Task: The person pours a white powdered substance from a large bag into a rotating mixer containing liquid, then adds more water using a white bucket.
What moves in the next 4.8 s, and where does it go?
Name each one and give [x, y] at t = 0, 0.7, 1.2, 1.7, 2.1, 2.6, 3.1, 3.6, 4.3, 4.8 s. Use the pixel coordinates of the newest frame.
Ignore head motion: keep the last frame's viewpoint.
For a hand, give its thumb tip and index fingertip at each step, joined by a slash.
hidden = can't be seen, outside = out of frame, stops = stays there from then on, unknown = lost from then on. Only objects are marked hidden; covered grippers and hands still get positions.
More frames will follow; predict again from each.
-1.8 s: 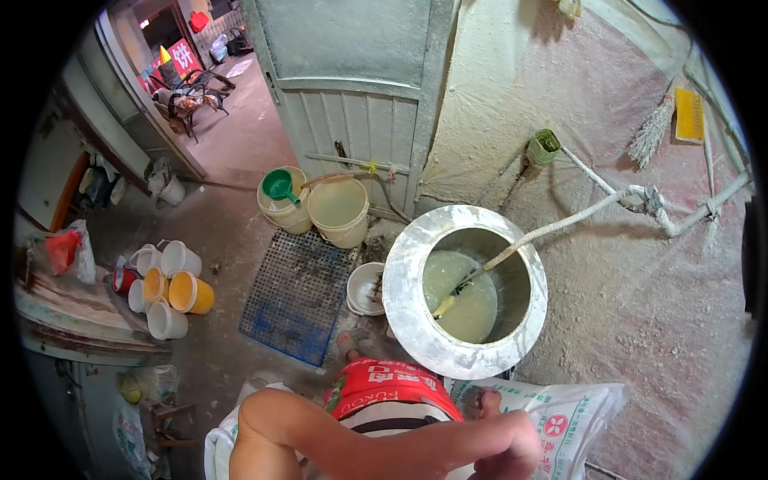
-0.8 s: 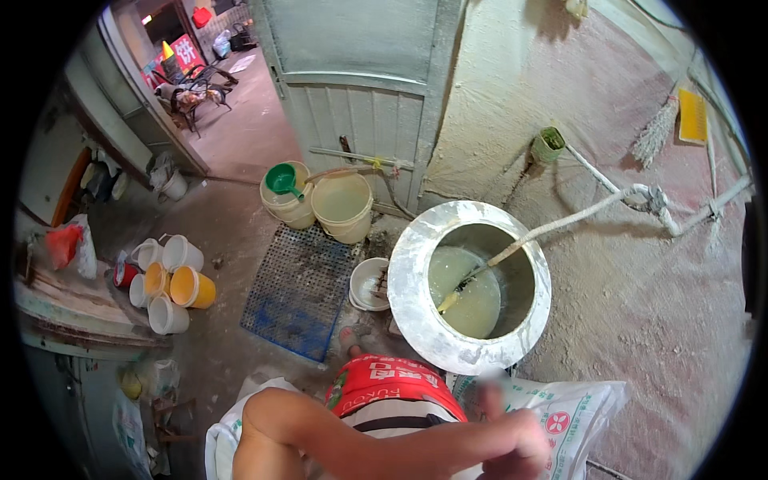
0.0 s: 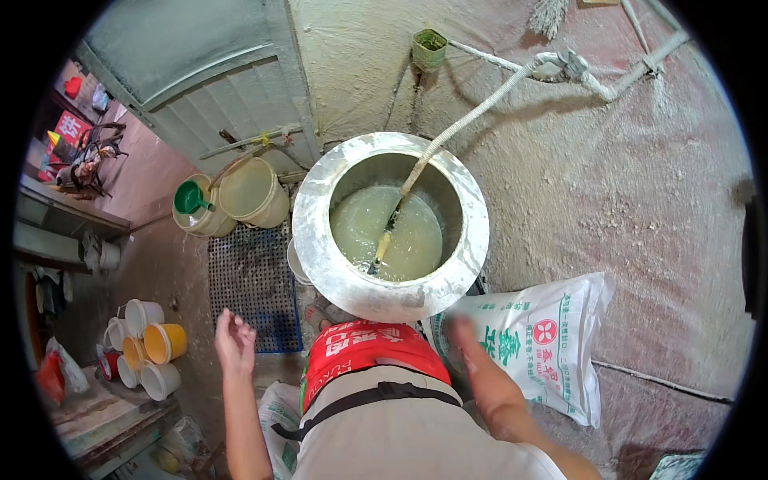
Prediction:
left hand: [223, 311]/[231, 316] [260, 366]/[260, 362] [259, 362]/[262, 363] [258, 351]/[263, 350] [259, 350]/[263, 350] [256, 371]/[258, 371] [257, 371]/[259, 369] [259, 371]/[259, 369] [263, 374]/[264, 373] [264, 378]/[265, 375]
right hand: [454, 319]/[451, 321] [455, 312]/[452, 310] [453, 317]/[452, 314] [589, 145]/[600, 139] [584, 77]/[574, 59] [573, 68]/[580, 68] [576, 60]/[570, 38] [573, 60]/[562, 46] [564, 48]/[572, 45] [449, 156]/[448, 140]

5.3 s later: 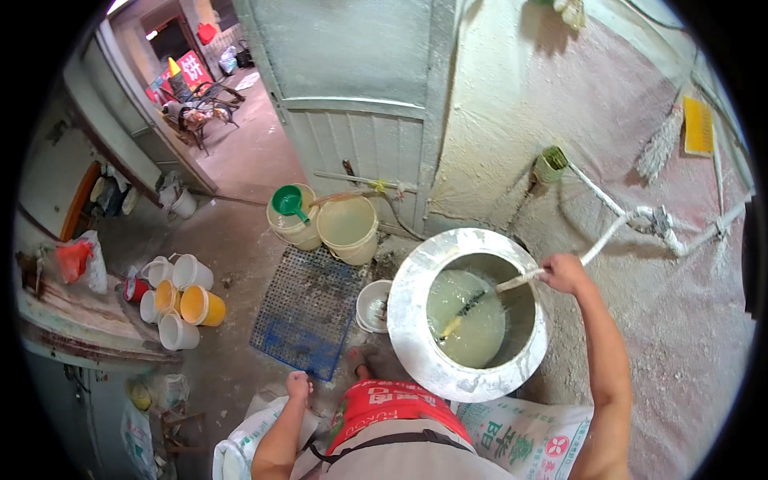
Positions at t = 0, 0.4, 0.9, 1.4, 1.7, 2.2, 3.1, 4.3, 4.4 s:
open white flour sack with green print: [256, 438] [256, 438] [256, 438] [256, 438] [256, 438] [256, 438] [256, 454] [252, 452] [248, 456]
white water hose: [576, 264] [587, 243] [599, 190] [599, 205] stops
left hand: [304, 374]/[305, 373] [299, 372]/[298, 372] [263, 419]/[264, 423] [262, 446]/[262, 446] [254, 404]/[253, 403] [210, 382]/[207, 386] outside [238, 474]/[245, 471] [235, 475]/[242, 473]
right hand: [542, 275]/[545, 269] [562, 244]/[564, 242] [570, 153]/[577, 158] [559, 169]/[563, 158] [523, 141]/[526, 126] [313, 212]/[312, 205] [176, 325]/[174, 327] [174, 421]/[176, 422] [172, 423]/[174, 424]

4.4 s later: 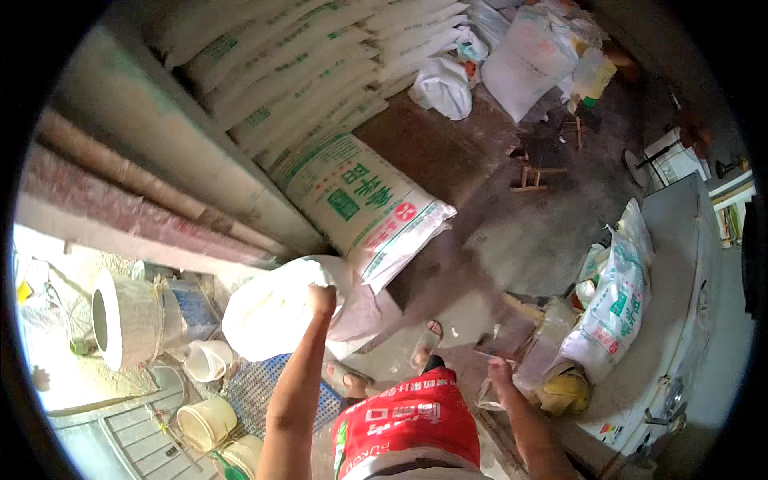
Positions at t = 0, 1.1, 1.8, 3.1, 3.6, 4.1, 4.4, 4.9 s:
open white flour sack with green print: [306, 308] [299, 323] [286, 354] [281, 378] [262, 376] [257, 381] [201, 347] [125, 321]
left hand: [333, 287]/[326, 287] [278, 370]/[272, 364] [260, 387]/[258, 387] [219, 426]/[219, 425] [191, 428]/[189, 427] [183, 428]/[183, 426] [134, 407]/[134, 406] [57, 317]/[57, 317]
right hand: [489, 367]/[489, 363] [367, 305]/[383, 300] [374, 326]/[377, 328] [372, 378]/[372, 379] [354, 411]/[347, 406] [340, 421]/[340, 417] [286, 384]/[286, 378] [171, 316]/[179, 318]

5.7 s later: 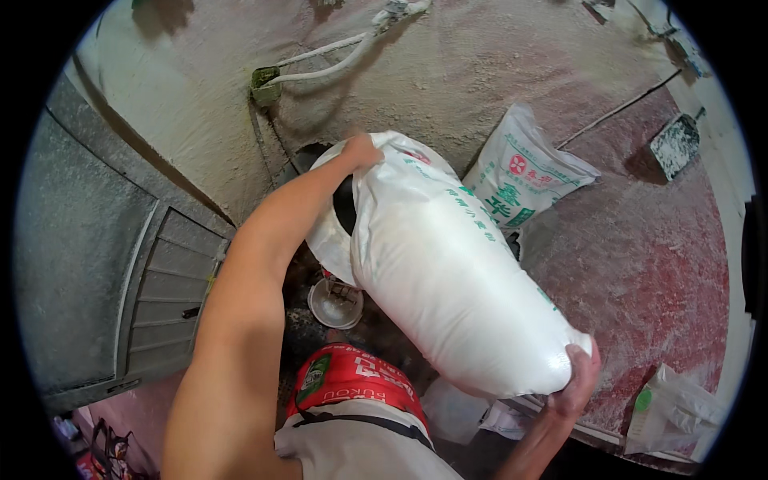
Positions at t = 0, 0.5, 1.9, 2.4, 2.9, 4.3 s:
open white flour sack with green print: [456, 276] [442, 269] [427, 231] [421, 227] [408, 222] [419, 234]
left hand: [379, 156]/[368, 151] [405, 187]/[396, 157] [408, 135]/[401, 144] [408, 127]/[404, 136] [397, 98]/[411, 82] [531, 144]/[516, 156]
right hand: [576, 344]/[572, 331] [588, 244]/[579, 230] [465, 176]/[484, 179] [458, 151]/[470, 157] [468, 144]/[477, 153] [529, 290]/[525, 305]

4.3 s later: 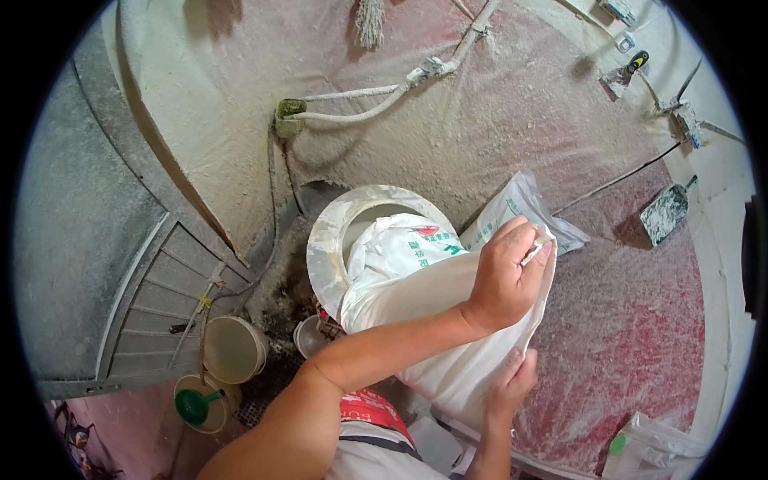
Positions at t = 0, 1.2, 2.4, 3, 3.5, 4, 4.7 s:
open white flour sack with green print: [438, 300] [504, 228] [515, 175] [534, 173] [547, 182] [561, 250] [559, 287]
left hand: [548, 241]/[534, 250] [584, 8]/[569, 20] [363, 209]/[363, 214] [374, 190]/[370, 193] [384, 182]/[381, 186] [407, 181]/[400, 180] [434, 194]/[423, 192]
right hand: [523, 352]/[517, 364] [660, 144]/[649, 155] [679, 54]/[678, 59] unknown

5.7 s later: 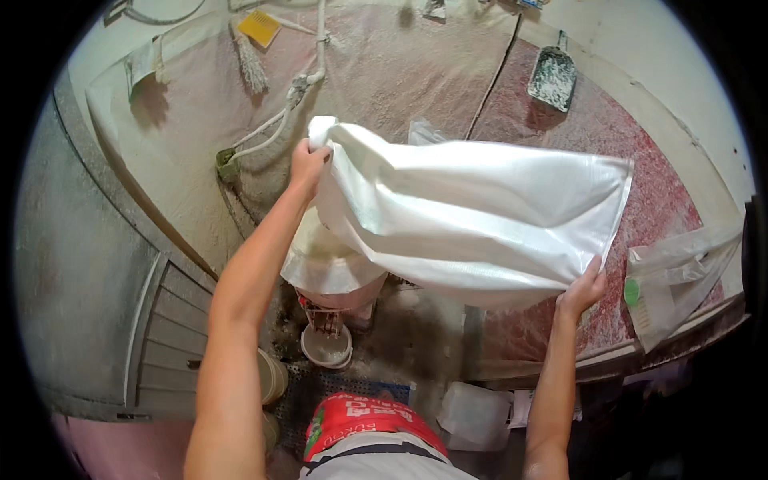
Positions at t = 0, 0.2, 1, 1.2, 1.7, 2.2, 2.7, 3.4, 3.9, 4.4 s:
open white flour sack with green print: [468, 216] [465, 239] [435, 277] [428, 287] [405, 293] [464, 402] outside [641, 382] hidden hidden
left hand: [326, 147]/[324, 143] [333, 147]/[329, 145] [327, 164]/[329, 153] [325, 174]/[328, 165] [308, 175]/[311, 168] [444, 401]/[449, 393] outside [463, 456]/[465, 446] outside/[329, 479] outside
right hand: [597, 259]/[589, 255] [579, 300]/[573, 294] [524, 366]/[516, 363] [513, 375]/[505, 372] [455, 381]/[449, 380] [470, 455]/[467, 452] outside [639, 405]/[641, 404] [496, 447]/[503, 436] [402, 386]/[399, 374]

